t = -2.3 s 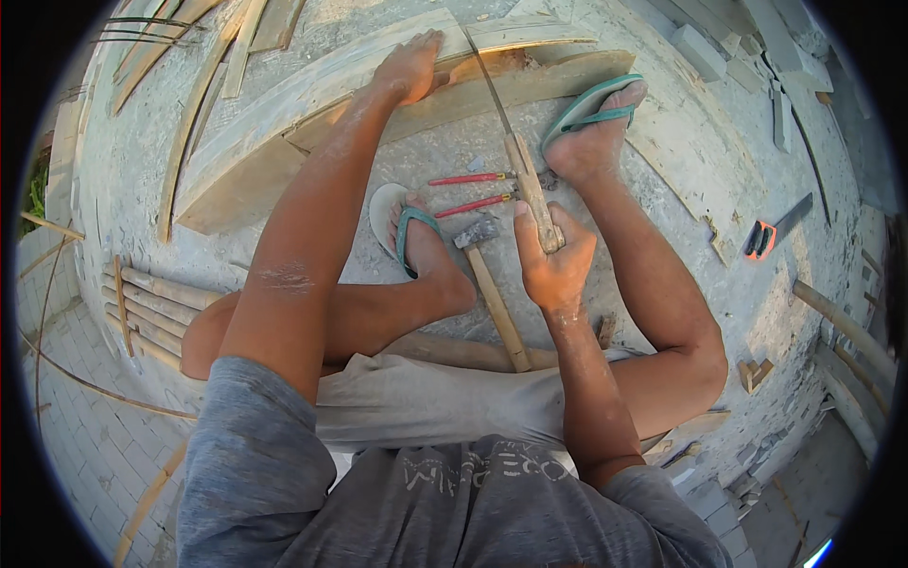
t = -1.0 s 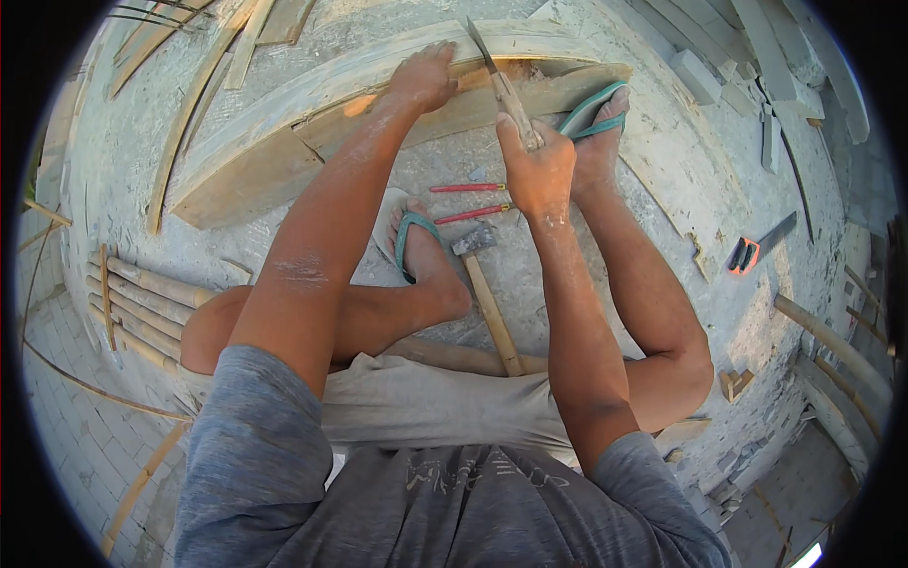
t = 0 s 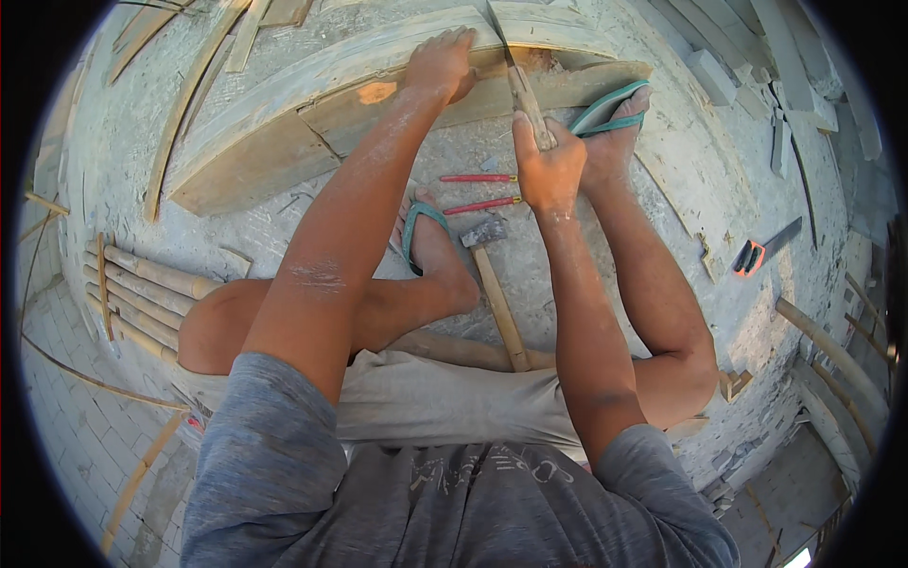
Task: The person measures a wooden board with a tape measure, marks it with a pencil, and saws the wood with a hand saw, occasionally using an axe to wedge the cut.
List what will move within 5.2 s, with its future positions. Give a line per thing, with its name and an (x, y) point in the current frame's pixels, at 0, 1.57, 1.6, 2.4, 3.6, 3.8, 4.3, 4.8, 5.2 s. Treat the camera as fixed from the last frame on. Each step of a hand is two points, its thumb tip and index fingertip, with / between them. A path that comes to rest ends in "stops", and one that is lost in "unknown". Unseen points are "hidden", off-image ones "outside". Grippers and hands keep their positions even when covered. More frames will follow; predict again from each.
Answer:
hand saw with wooden handle: (515, 72) (517, 90) (519, 116) (526, 166) (520, 125) (532, 153) (529, 125) (521, 114) (523, 145)
left hand: (475, 62)/(472, 25) (463, 82)/(464, 33) (460, 83)/(461, 33) (459, 79)/(459, 30) (467, 68)/(467, 32) (454, 74)/(457, 35) (463, 67)/(467, 31) (470, 77)/(472, 37) (467, 78)/(465, 34)
right hand: (525, 117)/(531, 136) (520, 153)/(524, 173) (519, 162)/(523, 183) (525, 209)/(526, 225) (525, 180)/(528, 198) (538, 199)/(540, 214) (531, 171)/(535, 183) (526, 154)/(529, 169) (521, 168)/(529, 183)

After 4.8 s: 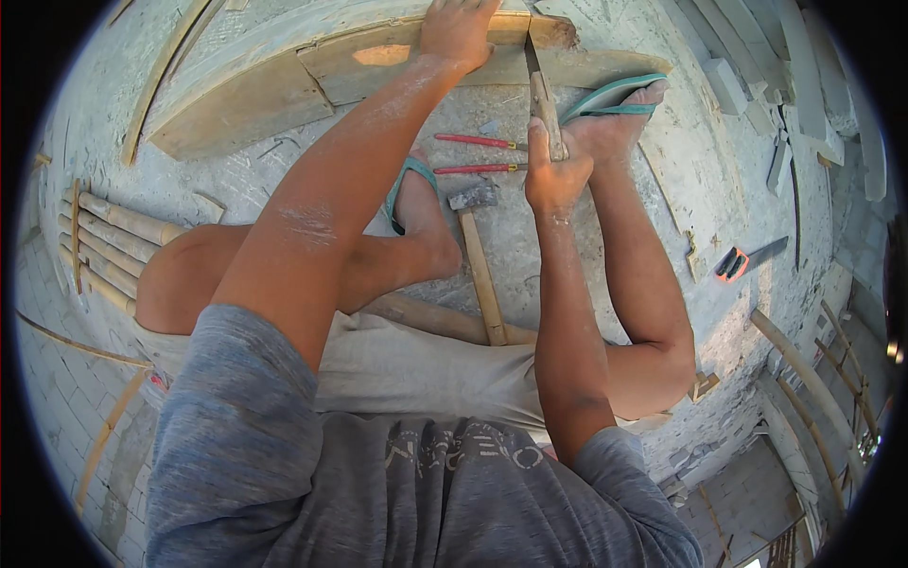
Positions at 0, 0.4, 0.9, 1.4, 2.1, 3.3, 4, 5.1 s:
hand saw with wooden handle: (538, 82) (534, 113) (543, 68) (552, 44) (555, 37) (544, 95) (545, 159) (528, 139)
curved wooden formwork: (379, 60) (379, 60) (379, 60) (379, 60) (363, 50) (361, 76) (383, 87) (446, 93)
left hand: (488, 38)/outside (485, 39)/outside (485, 41)/outside (456, 18)/outside (305, 86)/(338, 100) (266, 115)/(259, 154) outside (578, 83)/(556, 42)
right hand: (536, 123)/(536, 139) (528, 136)/(534, 153) (540, 107)/(552, 131) (546, 73)/(561, 93) (581, 44)/(577, 82) (559, 161)/(544, 174) (534, 227)/(545, 250) (530, 222)/(537, 246)

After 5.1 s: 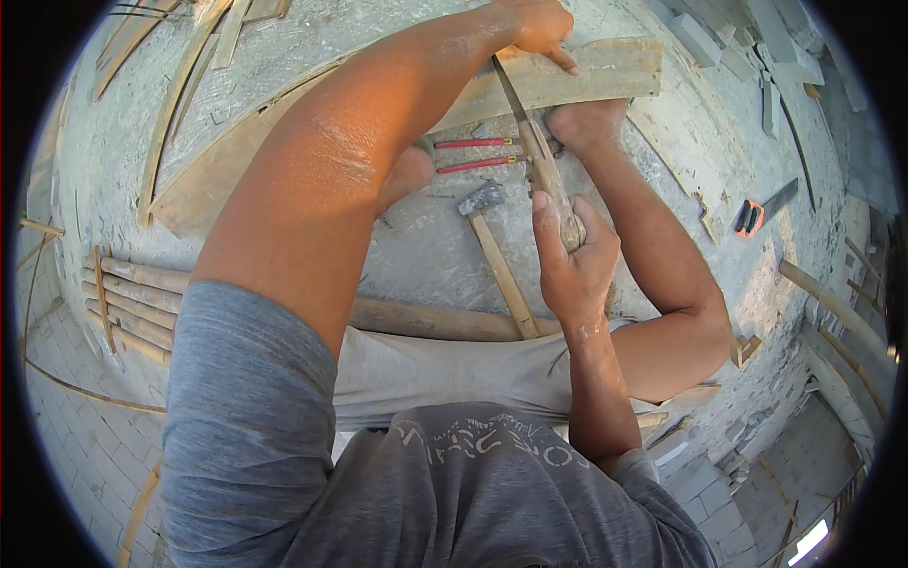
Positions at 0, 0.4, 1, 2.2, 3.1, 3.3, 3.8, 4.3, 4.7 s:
hand saw with wooden handle: (526, 128) (556, 164) (680, 245) (385, 110) (336, 136) (336, 153) (337, 160) (347, 152) (351, 145)
curved wooden formwork: (447, 102) (455, 53) hidden (368, 25) (371, 52) (386, 50) (374, 58) (358, 55) (354, 73)
left hand: (568, 74)/(540, 39) (565, 22)/outside unknown
right hand: (543, 204)/(554, 227) (564, 265)/(577, 282) (659, 342)/(644, 338) (435, 174)/(447, 202) (365, 186)/(389, 199) (363, 211)/(388, 221) (364, 211)/(391, 227) (376, 205)/(404, 217) (375, 190)/(404, 205)

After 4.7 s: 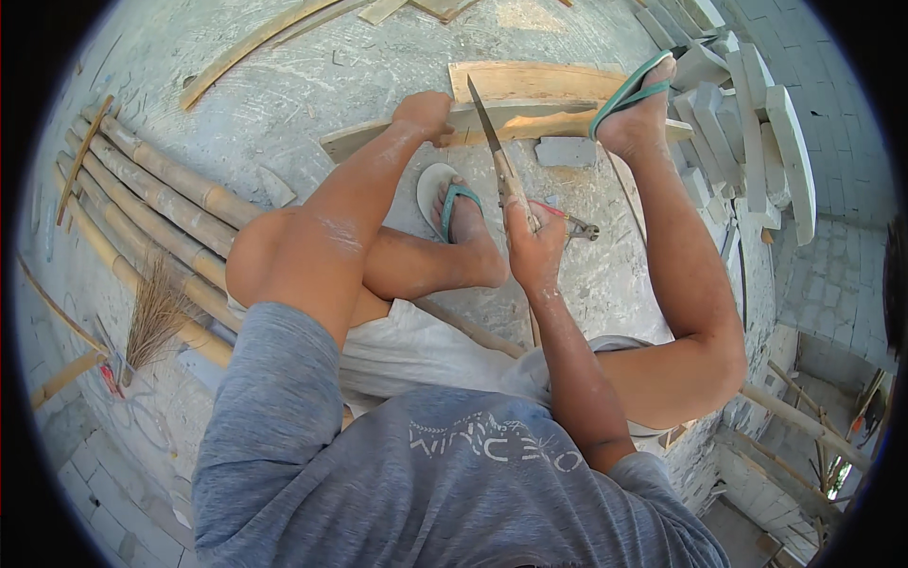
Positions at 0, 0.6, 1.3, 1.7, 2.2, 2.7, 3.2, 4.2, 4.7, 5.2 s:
hand saw with wooden handle: (501, 156) (496, 136) (494, 123) (489, 144) (481, 143) (479, 107) (497, 167) (475, 110) (490, 166) (477, 151)
curved wooden formwork: (532, 111) (509, 101) stops
right hand: (508, 197)/(511, 220) (510, 175)/(507, 193) (500, 157)/(501, 176) (503, 186)/(502, 197) (502, 188)/(502, 204) (496, 132)/(497, 153) (500, 162)/(499, 181) (494, 131)/(493, 153) (507, 201)/(500, 218) (489, 193)/(492, 196)

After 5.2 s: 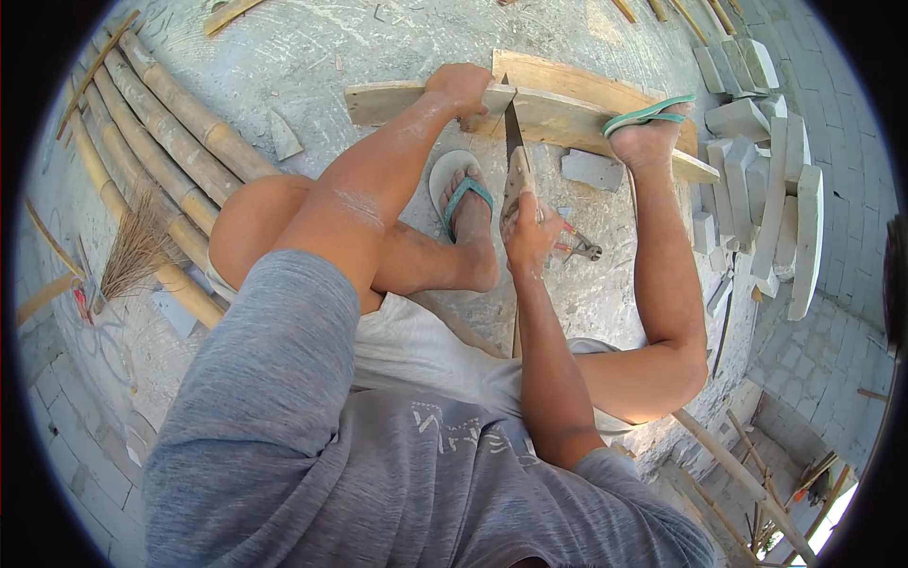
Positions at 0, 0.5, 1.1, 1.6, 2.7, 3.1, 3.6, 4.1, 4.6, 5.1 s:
hand saw with wooden handle: (516, 151) (536, 122) (752, 207) (748, 383) (671, 316) stops
curved wooden formwork: (560, 109) (560, 109) (560, 109) (643, 157) (591, 83) (573, 117) (636, 157) (618, 121) (536, 95) (512, 95)
short notched wooden offcut: hidden hidden (463, 82) (411, 116) stops
left hand: (482, 114)/(483, 93) (501, 105)/(504, 80) (464, 73)/(440, 49) (562, 123)/(571, 88) (474, 27)/(466, 40) (472, 81)/(482, 91) (545, 137)/(543, 163) (544, 143)/(555, 156) (457, 101)/(489, 121) (452, 85)/(471, 96)
right hand: (515, 195)/(517, 197) (531, 147)/(534, 163) (718, 293)/(672, 301) (697, 359)/(681, 348) (568, 260)/(569, 255) (570, 236)/(561, 243) (622, 235)/(601, 239) (656, 225)/(640, 245) (620, 145)/(616, 148) (609, 157)/(603, 162)

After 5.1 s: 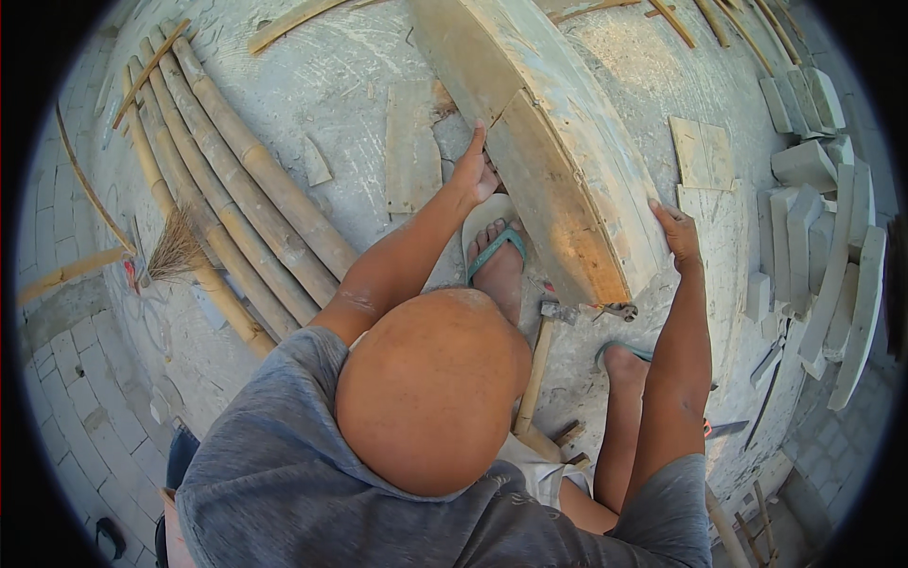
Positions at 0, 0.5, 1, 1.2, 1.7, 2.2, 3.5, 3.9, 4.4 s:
curved wooden formwork: (539, 128) (559, 121) (578, 117) (590, 114) (600, 118) (543, 100) (527, 99) stops
small axe with wooden handle: (538, 366) (538, 366) (538, 366) (538, 366) (538, 366) (538, 366) (608, 138) (637, 208) (616, 246)
small grey concrete block: hidden hidden hidden hidden (654, 226) (719, 268) stops
left hand: (479, 116)/(504, 125) (491, 117)/(491, 134) (519, 141)/(568, 78) (521, 140)/(572, 79) (516, 144)/(571, 93) (545, 72)/(550, 43) (520, 119)/(544, 90) (523, 117)/(541, 87) (538, 123)/(555, 70)
right hand: (651, 199)/(647, 204) (665, 174)/(670, 178) (664, 160)/(688, 146) (694, 171)/(702, 174) (641, 227)/(679, 210) (598, 310)/(601, 317) (590, 169)/(605, 167) (615, 183)/(616, 192) (427, 223)/(448, 199)

